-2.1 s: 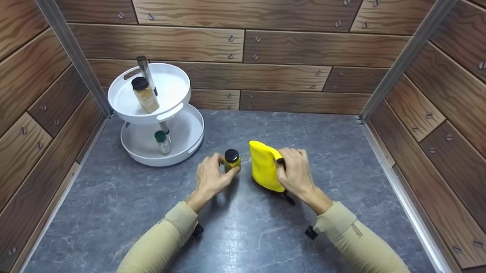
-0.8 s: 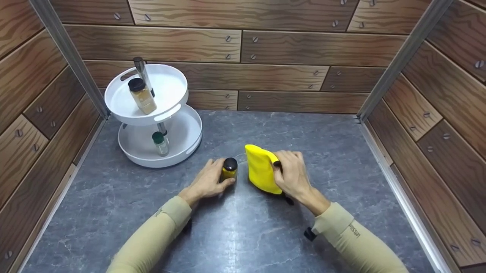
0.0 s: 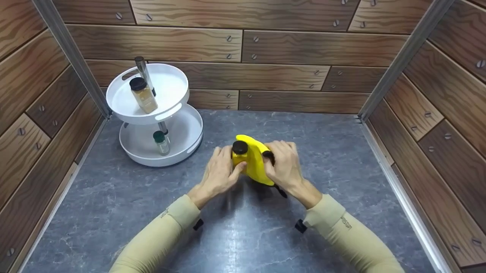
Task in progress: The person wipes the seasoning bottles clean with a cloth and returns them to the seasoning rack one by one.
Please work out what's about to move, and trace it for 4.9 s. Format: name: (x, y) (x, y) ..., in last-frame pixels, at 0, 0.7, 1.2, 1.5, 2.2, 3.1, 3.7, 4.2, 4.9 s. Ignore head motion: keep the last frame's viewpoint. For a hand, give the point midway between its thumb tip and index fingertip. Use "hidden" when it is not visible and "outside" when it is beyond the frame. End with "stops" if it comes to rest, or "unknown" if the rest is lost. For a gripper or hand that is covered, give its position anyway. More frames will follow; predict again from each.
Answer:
yellow seasoning bottle with black cap: (240, 153) (240, 148) (242, 153) (243, 155) (239, 147) (237, 143) (235, 154) (232, 160) (227, 165)
yellow cloth with black trim: (257, 162) (252, 168) (254, 167) (255, 161) (250, 174) (252, 177) (262, 167) (277, 161) (284, 163)
left hand: (248, 159) (249, 153) (250, 158) (252, 159) (248, 152) (246, 149) (243, 158) (238, 166) (234, 173)
right hand: (270, 154) (263, 163) (265, 160) (265, 155) (262, 169) (262, 174) (280, 162) (294, 155) (300, 157)

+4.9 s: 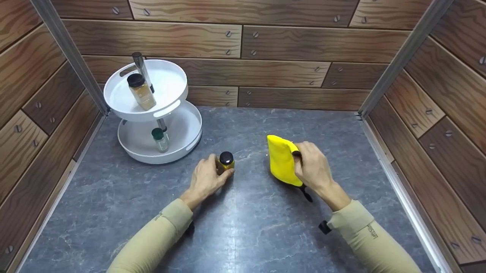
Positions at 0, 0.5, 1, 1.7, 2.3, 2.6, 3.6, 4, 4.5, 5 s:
yellow seasoning bottle with black cap: (226, 162) (226, 164) (225, 163) (225, 159) (237, 157) (242, 155) stops
yellow cloth with black trim: (283, 161) (283, 163) (279, 164) (273, 165) (261, 163) (257, 164) (253, 172) (257, 167) (254, 175) (255, 175)
left hand: (234, 170) (236, 167) (236, 169) (233, 165) (245, 165) (250, 162) stops
right hand: (300, 155) (298, 156) (295, 158) (288, 159) (279, 158) (273, 158) (264, 172) (268, 161) (266, 169) (266, 166)

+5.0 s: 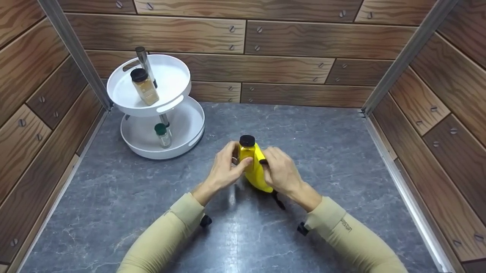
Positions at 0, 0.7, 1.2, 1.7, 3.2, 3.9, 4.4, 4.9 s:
yellow seasoning bottle with black cap: (247, 149) (243, 146) (242, 149) (238, 153) (235, 162) (235, 160) (236, 159) (242, 155)
yellow cloth with black trim: (257, 171) (256, 174) (259, 170) (273, 157) (277, 161) (276, 162) (274, 163) (271, 162)
left hand: (256, 157) (253, 154) (251, 155) (245, 160) (242, 165) (244, 166) (243, 165) (247, 162)
right hand: (269, 163) (267, 169) (271, 163) (291, 151) (294, 155) (292, 156) (290, 157) (288, 156)

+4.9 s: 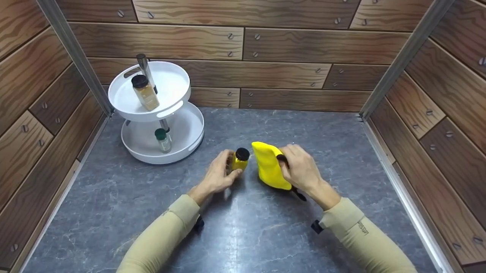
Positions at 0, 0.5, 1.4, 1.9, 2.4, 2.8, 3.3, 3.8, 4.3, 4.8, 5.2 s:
yellow seasoning bottle with black cap: (241, 159) (245, 156) (243, 150) (245, 152) (246, 155) (241, 150) (244, 155) (244, 155) (241, 151) (235, 149) (231, 146)
yellow cloth with black trim: (270, 166) (264, 163) (257, 169) (258, 173) (258, 163) (256, 172) (258, 172) (257, 167) (257, 172) (257, 165) (255, 168)
left hand: (246, 166) (253, 162) (253, 156) (254, 158) (255, 161) (250, 157) (254, 161) (254, 162) (251, 158) (245, 153) (239, 148)
right hand: (286, 160) (279, 156) (268, 173) (270, 163) (269, 161) (265, 175) (267, 163) (266, 167) (268, 173) (270, 161) (266, 164)

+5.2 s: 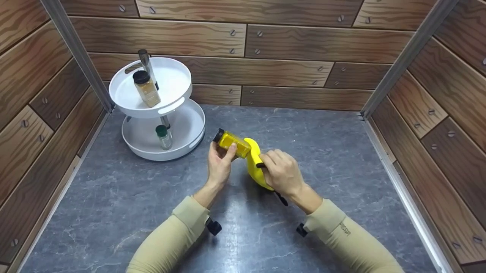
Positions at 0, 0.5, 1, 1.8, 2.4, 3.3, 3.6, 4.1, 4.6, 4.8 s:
yellow cloth with black trim: (257, 165) (253, 168) (255, 164) (250, 165) (252, 158) (252, 156) (252, 161) (257, 170) (265, 170) (275, 170)
right hand: (268, 161) (264, 161) (271, 154) (263, 158) (267, 152) (268, 146) (264, 154) (267, 162) (280, 163) (289, 162)

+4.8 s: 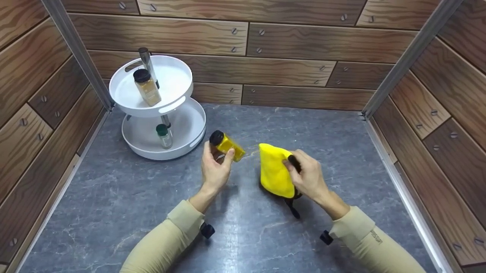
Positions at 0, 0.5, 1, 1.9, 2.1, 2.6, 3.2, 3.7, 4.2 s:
yellow seasoning bottle with black cap: (227, 146) (230, 150) (226, 150) (201, 117) (194, 102) (181, 82) (171, 74) stops
yellow cloth with black trim: (277, 171) (294, 169) (300, 173) (314, 164) stops
left hand: (236, 149) (239, 153) (235, 154) (211, 123) (205, 109) (191, 90) (180, 83) stops
right hand: (290, 162) (318, 158) (326, 164) (273, 139) (255, 132) (227, 115) (207, 96) (198, 94) (196, 95)

